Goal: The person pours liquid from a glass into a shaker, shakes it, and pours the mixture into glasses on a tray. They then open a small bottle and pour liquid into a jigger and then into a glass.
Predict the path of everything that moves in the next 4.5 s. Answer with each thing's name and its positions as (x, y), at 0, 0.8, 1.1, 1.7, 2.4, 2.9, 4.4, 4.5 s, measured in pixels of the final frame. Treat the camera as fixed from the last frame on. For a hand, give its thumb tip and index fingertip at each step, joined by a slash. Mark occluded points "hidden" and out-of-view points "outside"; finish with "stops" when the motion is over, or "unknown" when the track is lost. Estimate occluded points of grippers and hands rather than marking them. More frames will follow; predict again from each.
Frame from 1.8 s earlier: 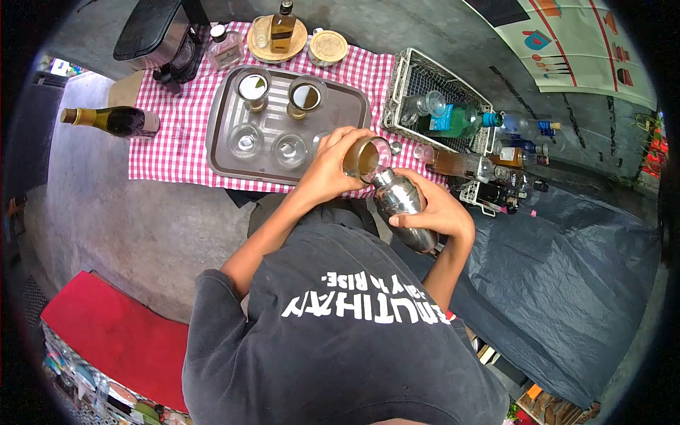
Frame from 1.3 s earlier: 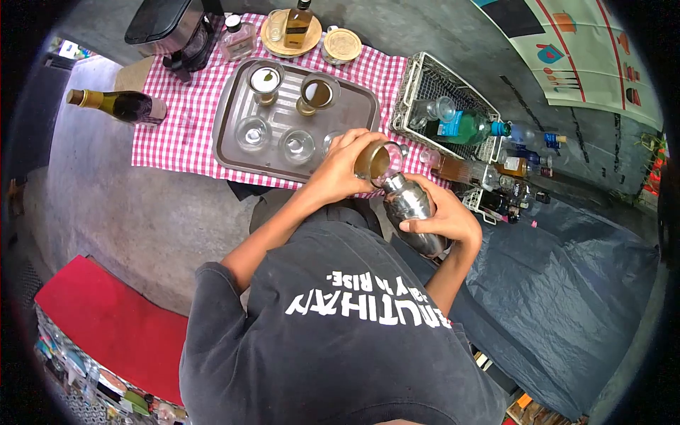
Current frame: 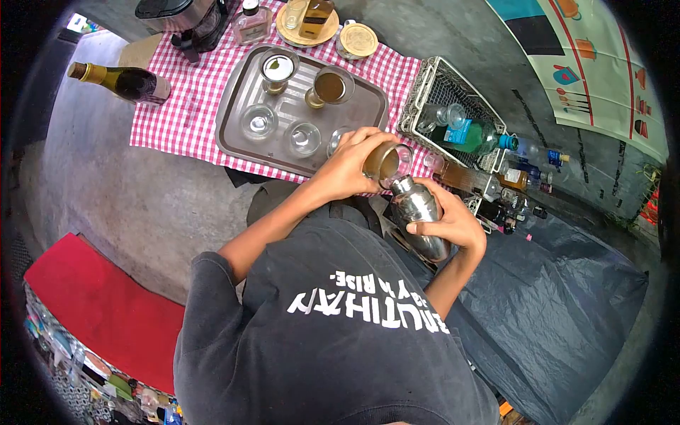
tall clear drinking glass: (388, 164) (388, 165) (387, 165) (389, 164) (389, 164) (388, 165) (387, 178) (387, 176)
steel cocktail shaker: (421, 218) (422, 219) (423, 219) (437, 215) (445, 211) (442, 212) (448, 209) (451, 208)
left hand: (372, 188)/(396, 139) (373, 187)/(395, 141) (370, 187)/(394, 140) (377, 188)/(397, 140) (372, 185)/(395, 138) (373, 187)/(395, 138) (380, 210)/(395, 154) (382, 210)/(395, 152)
right hand: (410, 232)/(412, 185) (411, 230)/(411, 188) (412, 231)/(411, 190) (425, 227)/(427, 185) (434, 229)/(438, 181) (430, 235)/(434, 184) (452, 240)/(462, 183) (454, 237)/(467, 182)

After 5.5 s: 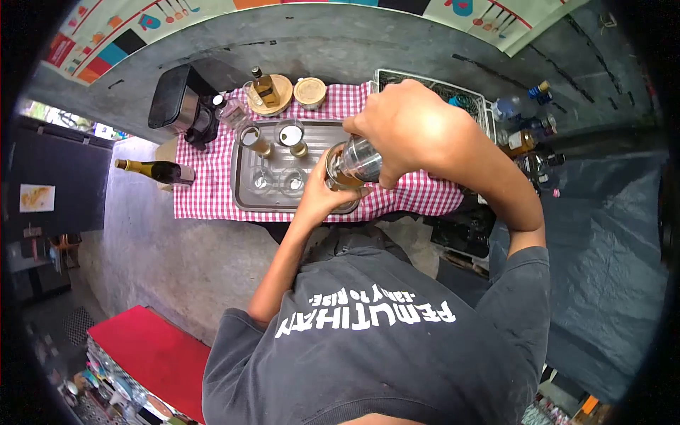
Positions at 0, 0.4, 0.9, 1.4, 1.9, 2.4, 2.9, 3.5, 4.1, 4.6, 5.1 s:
tall clear drinking glass: (344, 170) (361, 164) (366, 157) (365, 147) (354, 134) (339, 130) (336, 128) (333, 131) (332, 134) stops
steel cocktail shaker: (363, 158) (397, 149) (411, 146) (415, 131) (404, 132) (402, 136) (394, 142) (394, 145) (394, 148) stops
left hand: (366, 194)/(349, 149) (383, 186)/(360, 145) (389, 178)/(363, 140) (389, 165)/(362, 130) (375, 149)/(346, 118) (355, 145)/(333, 119) (350, 143)/(331, 119) (345, 146)/(328, 122) stops
right hand: (396, 179)/(372, 132) (420, 166)/(394, 123) (433, 160)/(406, 123) (429, 151)/(406, 112) (415, 159)/(410, 117) (397, 154)/(407, 118) (389, 156)/(397, 123) (389, 159)/(398, 128) (389, 161)/(399, 132) stops

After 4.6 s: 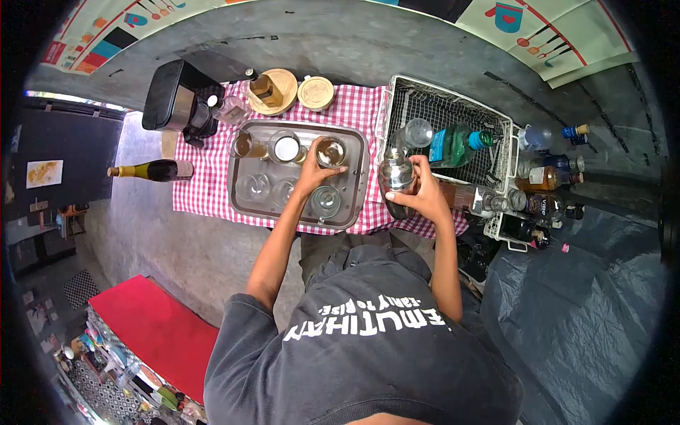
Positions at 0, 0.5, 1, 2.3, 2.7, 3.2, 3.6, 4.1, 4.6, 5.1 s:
steel cocktail shaker: (396, 181) (394, 187) (388, 193) (397, 218) (375, 210) (371, 199) (358, 201) (360, 199) (381, 202) (389, 201)
small steel shaker cap: (395, 185) (395, 185) (395, 185) (395, 185) (395, 185) (393, 186) (391, 186) (393, 185) (419, 171) (411, 177)
left hand: (346, 170)/(329, 137) (345, 168)/(329, 137) (329, 170)/(318, 153) (313, 195)/(302, 170) (362, 239)/(361, 189) (383, 222)/(367, 176) (371, 219)/(349, 178) (375, 217)/(352, 175) (393, 224)/(378, 175) (398, 226)/(391, 176)
right hand: (387, 195)/(407, 162) (383, 198)/(405, 167) (375, 203)/(400, 171) (380, 227)/(408, 200) (365, 224)/(388, 188) (385, 194)/(385, 178) (388, 193)/(390, 174) (386, 191)/(396, 178) (418, 175)/(423, 162) (407, 191)/(420, 181)

